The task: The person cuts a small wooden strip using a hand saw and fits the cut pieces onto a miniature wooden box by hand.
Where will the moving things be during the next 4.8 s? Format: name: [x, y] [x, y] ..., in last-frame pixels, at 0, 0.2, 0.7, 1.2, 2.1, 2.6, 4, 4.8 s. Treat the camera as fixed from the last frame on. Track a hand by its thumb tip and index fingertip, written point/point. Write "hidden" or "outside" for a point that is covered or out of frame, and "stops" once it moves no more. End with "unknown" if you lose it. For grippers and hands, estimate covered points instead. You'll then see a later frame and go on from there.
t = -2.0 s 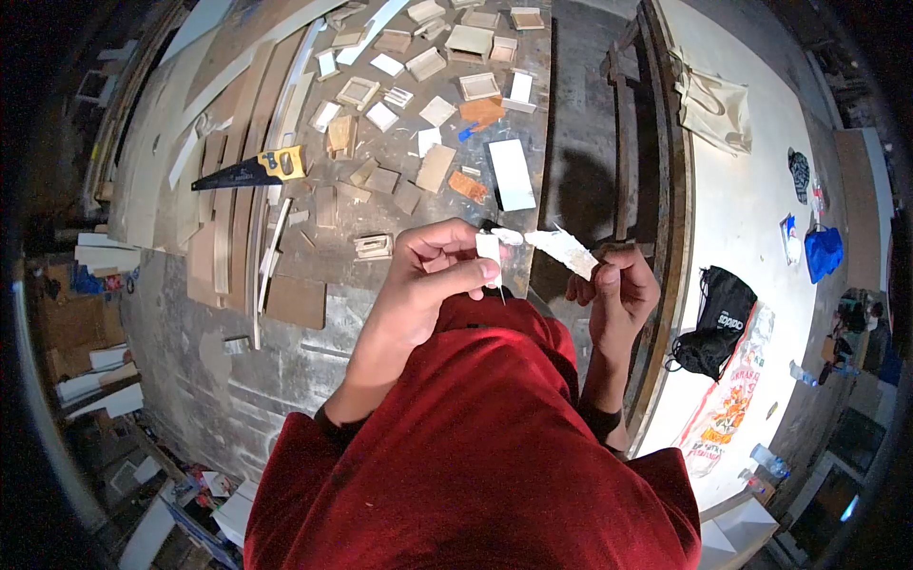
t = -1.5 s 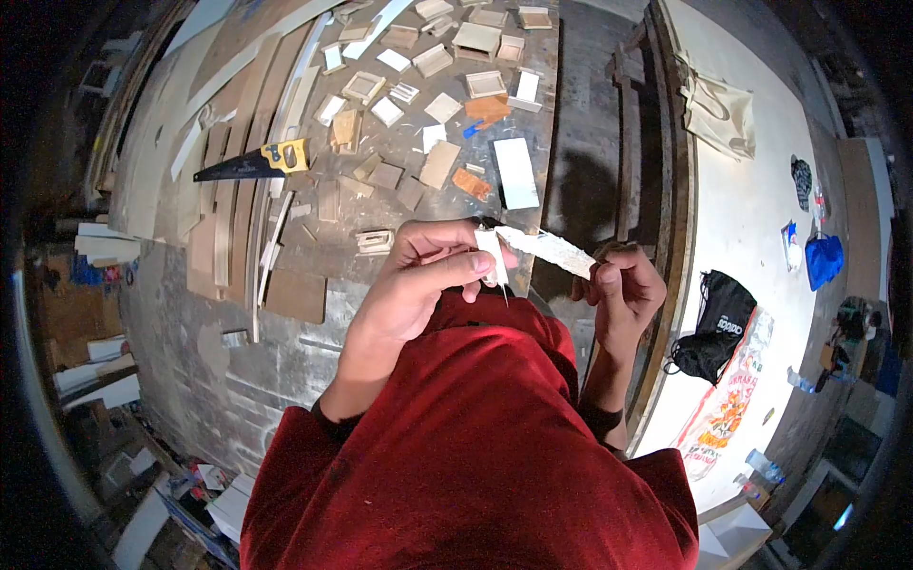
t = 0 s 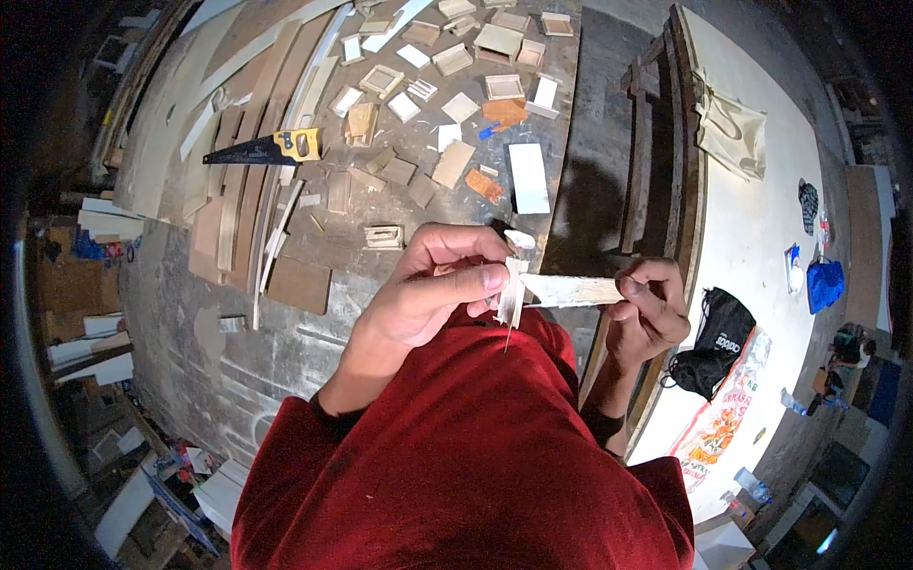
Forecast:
small wooden block: [511, 291] [508, 286] [511, 280] [508, 298] [526, 304] [525, 283] [520, 270] [464, 263]
thin wooden strip with white-coated tip: [573, 291] [584, 292] [579, 290] [578, 306] [585, 283] [573, 275] [573, 284] [548, 303]
left hand: [498, 271]/[509, 275] [488, 271]/[499, 269] [502, 262]/[508, 265] [494, 278]/[501, 280] [517, 289]/[521, 292] [512, 266]/[521, 267] [504, 248]/[524, 251] [442, 259]/[460, 252]
right hand: [599, 301]/[619, 279] [610, 303]/[632, 279] [608, 297]/[624, 271] [605, 307]/[618, 285] [627, 283]/[620, 290] [614, 275]/[611, 280] [612, 289]/[619, 267] [609, 293]/[589, 290]

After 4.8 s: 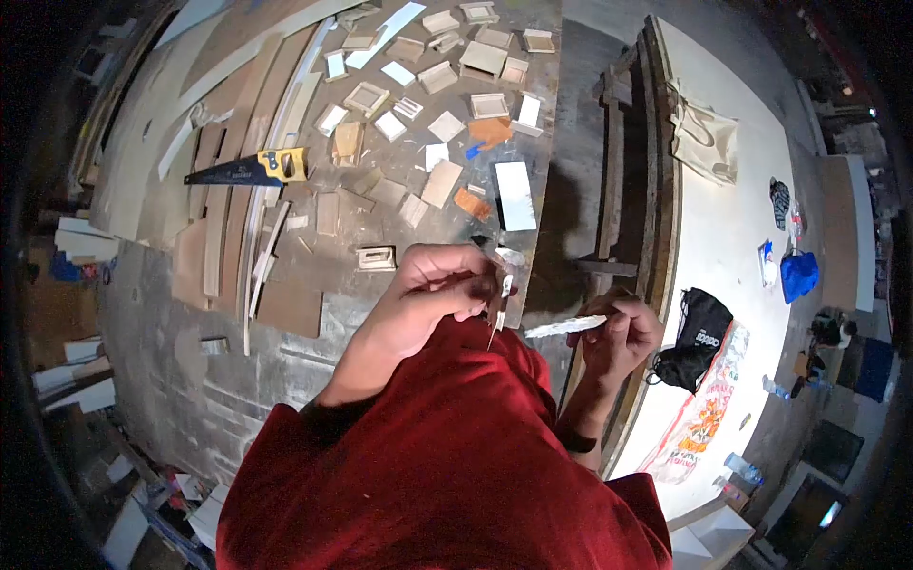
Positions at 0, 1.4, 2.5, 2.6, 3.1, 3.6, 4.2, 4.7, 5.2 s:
small wooden block: [498, 298] [348, 220] [307, 219] [305, 226] [335, 247] [325, 248] [312, 260] [309, 254] [323, 255]
thin wooden strip with white-coated tip: [566, 326] [422, 253] [382, 217] [390, 226] [397, 252] [410, 267] [377, 283] [373, 291] [400, 278]
left hand: [478, 296]/[493, 287] [338, 215]/[347, 216] [297, 213]/[305, 210] [295, 221]/[304, 220] [323, 243]/[326, 234] [315, 240]/[318, 234] [292, 262]/[304, 247] [287, 249]/[305, 232] [311, 249]/[317, 252]
right hand: [620, 315]/[599, 312] [458, 228]/[456, 251] [417, 202]/[413, 225] [425, 212]/[419, 233] [432, 226]/[432, 262] [446, 243]/[444, 274] [400, 298]/[414, 270] [393, 302]/[407, 276] [430, 265]/[433, 278]

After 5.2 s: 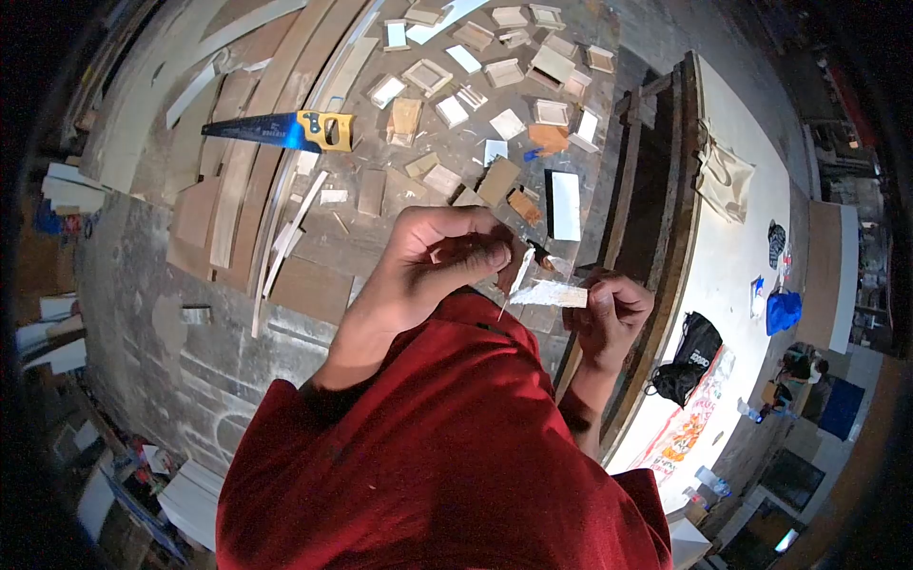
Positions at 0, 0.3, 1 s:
small wooden block: [515, 266] [517, 256] [517, 241]
thin wooden strip with white-coated tip: [552, 294] [554, 283] [559, 267]
left hand: [500, 256]/[503, 260] [505, 245]/[508, 250] [502, 231]/[503, 242]
right hand: [595, 287]/[586, 298] [600, 276]/[589, 289] [601, 269]/[591, 280]

